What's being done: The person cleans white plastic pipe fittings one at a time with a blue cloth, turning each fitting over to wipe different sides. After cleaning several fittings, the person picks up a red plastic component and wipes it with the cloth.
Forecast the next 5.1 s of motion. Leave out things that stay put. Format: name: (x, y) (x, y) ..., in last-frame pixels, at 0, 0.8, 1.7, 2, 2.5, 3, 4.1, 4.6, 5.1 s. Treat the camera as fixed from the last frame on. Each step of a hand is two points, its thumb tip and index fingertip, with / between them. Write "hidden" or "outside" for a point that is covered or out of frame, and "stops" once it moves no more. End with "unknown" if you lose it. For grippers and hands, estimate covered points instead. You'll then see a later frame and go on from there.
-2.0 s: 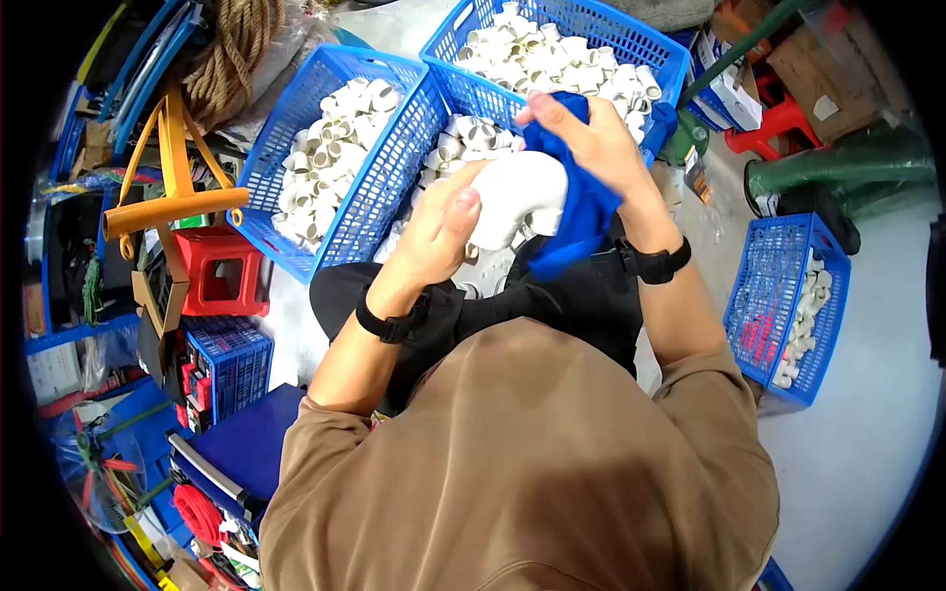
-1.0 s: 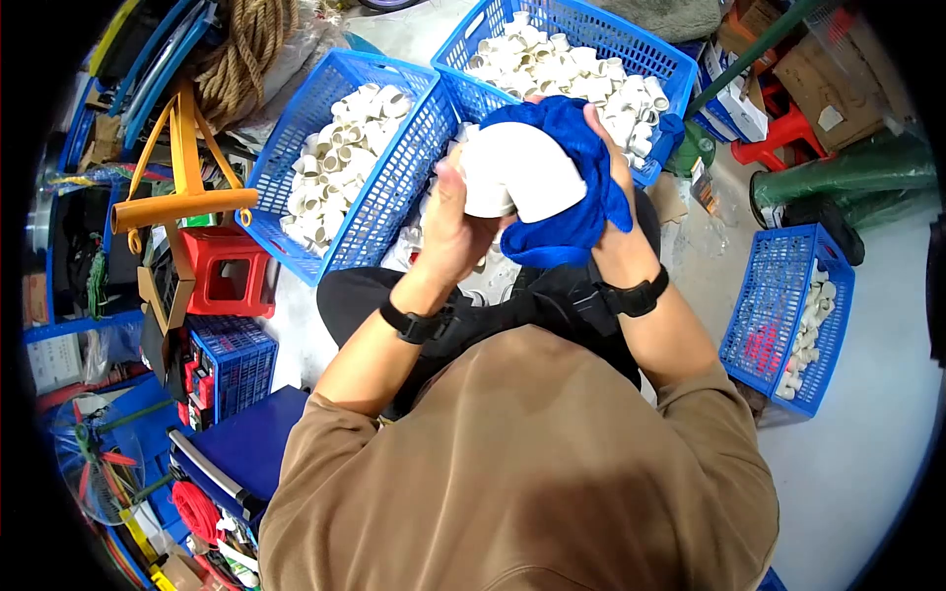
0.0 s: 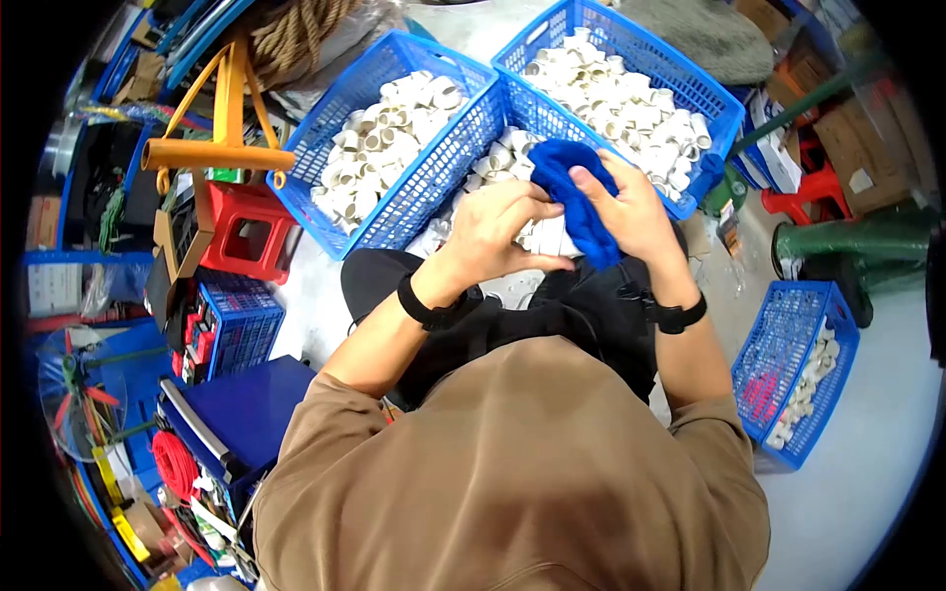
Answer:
blue cloth: (576, 195) (561, 190) (499, 88) (519, 199) (539, 171) (451, 212) (395, 252) (421, 198) (465, 197)
left hand: (559, 253)/(548, 207) (517, 205)/(511, 143) (320, 87)/(324, 68) (402, 155)/(397, 153) (429, 137)/(422, 145) (431, 185)/(411, 162) (314, 237)/(263, 235) (255, 211)/(233, 204) (279, 223)/(249, 212)
right hand: (568, 173)/(578, 171) (554, 186)/(565, 150) (690, 89)/(707, 79) (601, 197)/(620, 189) (594, 153)/(609, 129) (504, 178)/(497, 161) (504, 203)/(496, 181) (595, 164)/(606, 135) (685, 133)/(691, 118)

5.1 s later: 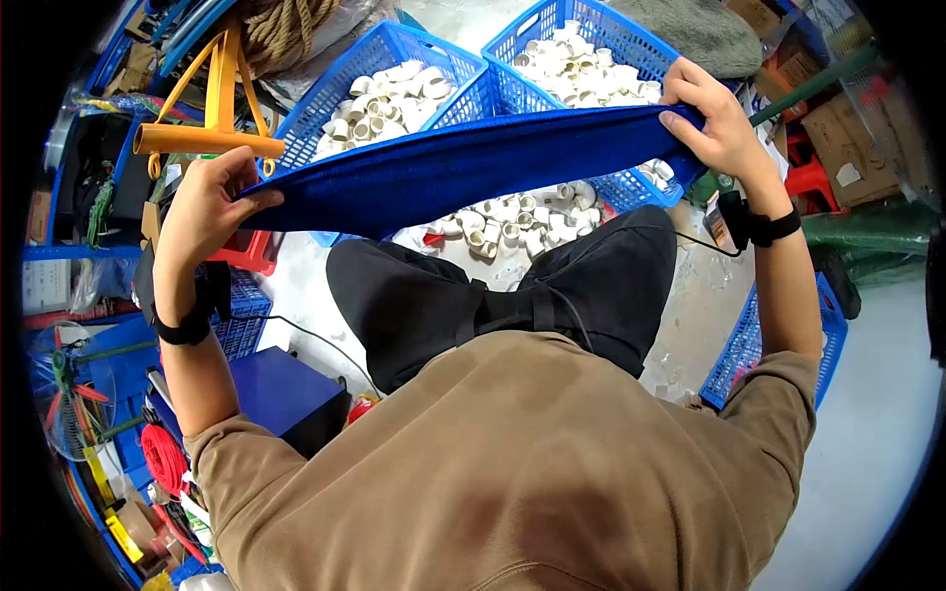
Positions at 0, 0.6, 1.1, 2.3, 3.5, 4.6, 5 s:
blue cloth: (458, 167) (479, 169) (460, 233) (416, 150) (479, 162) (471, 170) (454, 244)
left hand: (272, 196)/(243, 184) (232, 224)/(238, 201) (383, 172)/(391, 153) (357, 110)/(350, 98) (382, 183)/(389, 125) (371, 98)/(376, 107) (350, 271)/(316, 245)
right hand: (671, 112)/(677, 98) (696, 109)/(697, 98) (561, 179)/(546, 171) (563, 161)/(565, 153) (526, 95)/(539, 75) (593, 153)/(585, 147) (655, 166)/(628, 149)

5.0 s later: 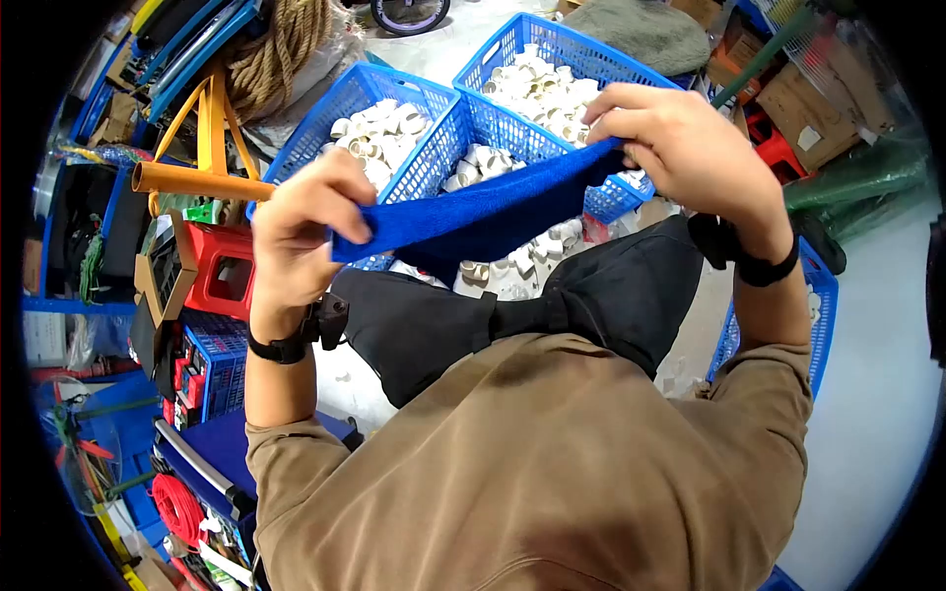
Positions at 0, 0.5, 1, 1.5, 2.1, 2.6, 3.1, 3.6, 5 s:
blue cloth: (480, 214) (493, 222) (515, 160) (515, 145) (549, 162) (530, 149) (524, 153) (552, 182) (588, 180)
white plastic pipe fitting: hidden hidden hidden hidden hidden (438, 219) (473, 196) (536, 159) (577, 157)
left hand: (391, 246)/(362, 222) (455, 213)/(442, 187) (456, 164)/(475, 128) (470, 74)/(478, 73) (448, 226)/(425, 221) (445, 223)/(430, 215) (515, 179)/(514, 163) (551, 171)/(544, 135) (575, 180)/(577, 137)
right hand: (626, 138)/(604, 128) (560, 180)/(539, 188) (566, 134)/(559, 116) (546, 138)/(512, 134) (567, 160)/(558, 154) (552, 144)/(538, 138) (514, 164)/(512, 151) (551, 149)/(536, 164) (602, 133)/(569, 145)

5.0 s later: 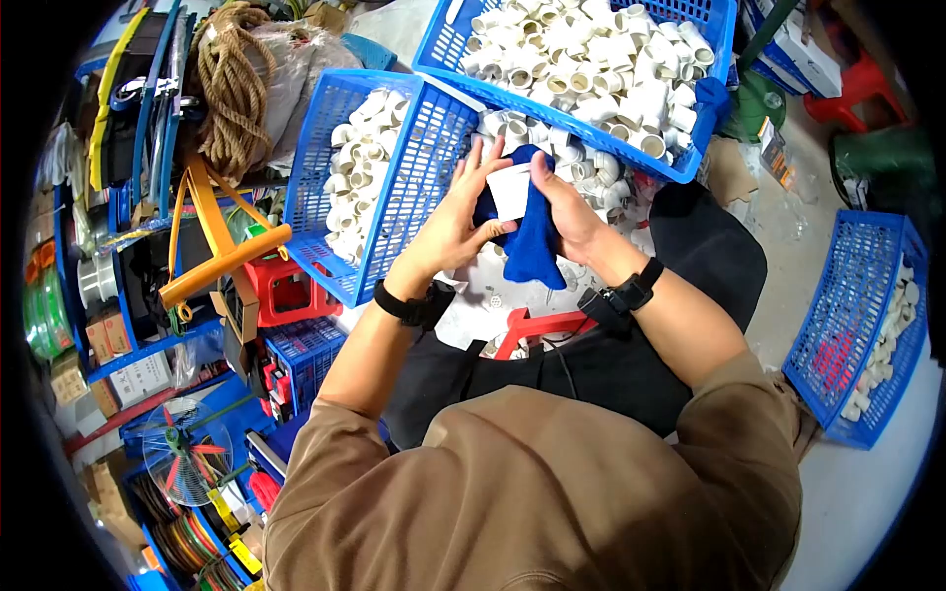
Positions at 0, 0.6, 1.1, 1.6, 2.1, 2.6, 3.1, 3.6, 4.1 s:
blue cloth: (529, 229) (536, 214) (569, 167) (598, 105) (578, 99) (574, 95) (505, 125) (535, 164) (530, 190)
white plastic pipe fitting: (510, 192) (514, 174) (505, 73) hidden hidden hidden hidden hidden hidden
white plastic pipe fitting: hidden hidden hidden hidden hidden (504, 133) (475, 155) (502, 156) (502, 167)
left hand: (516, 226)/(509, 156) (531, 213)/(527, 131) (488, 52)/(500, 66) (495, 114)/(497, 121) (514, 144)/(506, 126) (512, 135)/(500, 125) (491, 134)/(487, 135) (511, 141)/(501, 136) (482, 102)/(482, 92)
right hand: (541, 143)/(501, 170) (561, 132)/(515, 166) (589, 123)/(560, 134) (625, 117)/(613, 89) (599, 121)/(598, 85) (582, 116)/(585, 85) (523, 172)/(512, 153) (533, 137)/(531, 126) (527, 160)/(504, 163)

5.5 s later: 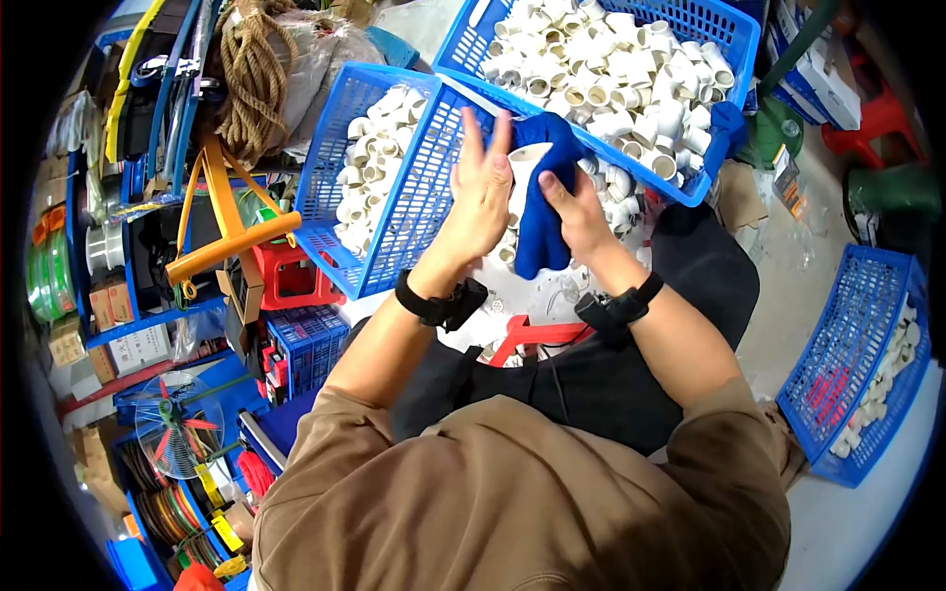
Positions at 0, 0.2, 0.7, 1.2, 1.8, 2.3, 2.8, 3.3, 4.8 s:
blue cloth: (545, 192) (539, 178) (541, 194) (542, 184) (496, 198) (490, 184) (543, 138) (552, 107) (532, 157)
white plastic pipe fitting: (525, 174) (516, 171) (520, 170) (519, 181) (437, 171) (314, 224) hidden hidden hidden
white plastic pipe fitting: hidden hidden hidden hidden hidden hidden hidden (496, 130) (490, 165)
left hand: (502, 152)/(486, 109) (498, 147)/(501, 121) (514, 148)/(518, 114) (543, 223)/(533, 123) (422, 168)/(445, 164) (353, 214)/(361, 221) (464, 206)/(458, 197) (506, 147)/(486, 134) (489, 157)/(499, 128)
right hand: (542, 168)/(530, 156) (536, 162)/(531, 157) (556, 141)/(525, 154) (552, 130)/(523, 145) (515, 143)/(481, 164) (516, 129)/(479, 144) (563, 103)/(526, 98) (567, 109)/(543, 104) (526, 167)/(523, 151)

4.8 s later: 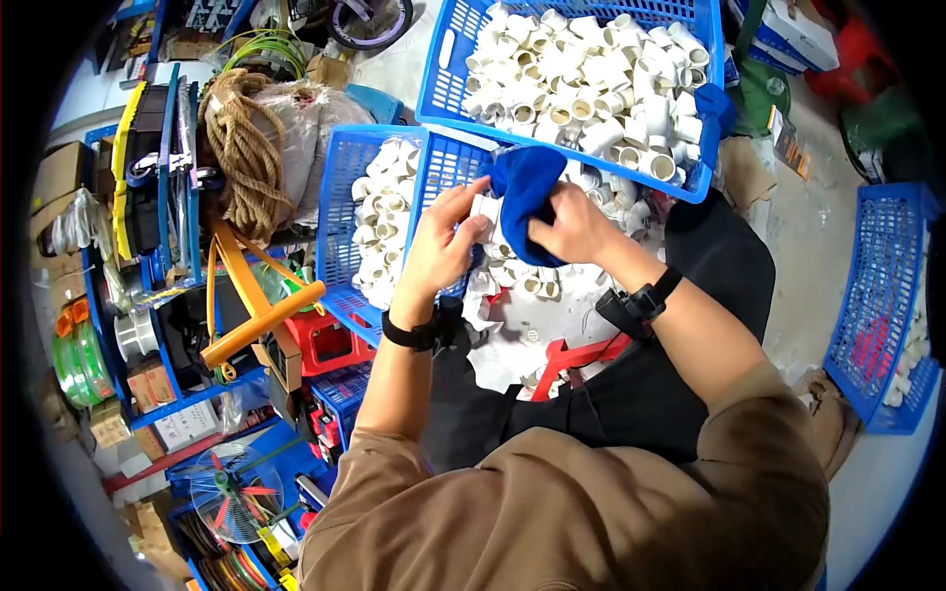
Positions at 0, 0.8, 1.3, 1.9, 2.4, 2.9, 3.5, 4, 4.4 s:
blue cloth: (525, 199) (528, 249) (523, 217) (536, 266) (519, 239) (523, 239) (505, 238) (491, 213) (493, 166)
white plastic pipe fitting: (486, 217) (487, 224) (490, 205) (491, 247) (469, 208) (474, 227) (335, 284) hidden hidden
left hand: (482, 211)/(487, 177) (467, 199)/(469, 194) (490, 200)/(499, 194) (495, 247)/(492, 221) (443, 206)/(456, 201) (451, 216)/(487, 206) (331, 291)/(354, 293) (479, 232)/(484, 237) (501, 195)/(485, 193)
right hand: (521, 212)/(516, 195) (516, 217)/(502, 228) (518, 217)/(518, 206) (508, 222)/(524, 235) (503, 214)/(495, 207) (512, 208)/(504, 210) (493, 227)/(489, 218) (486, 226)/(469, 192) (481, 188)/(469, 176)

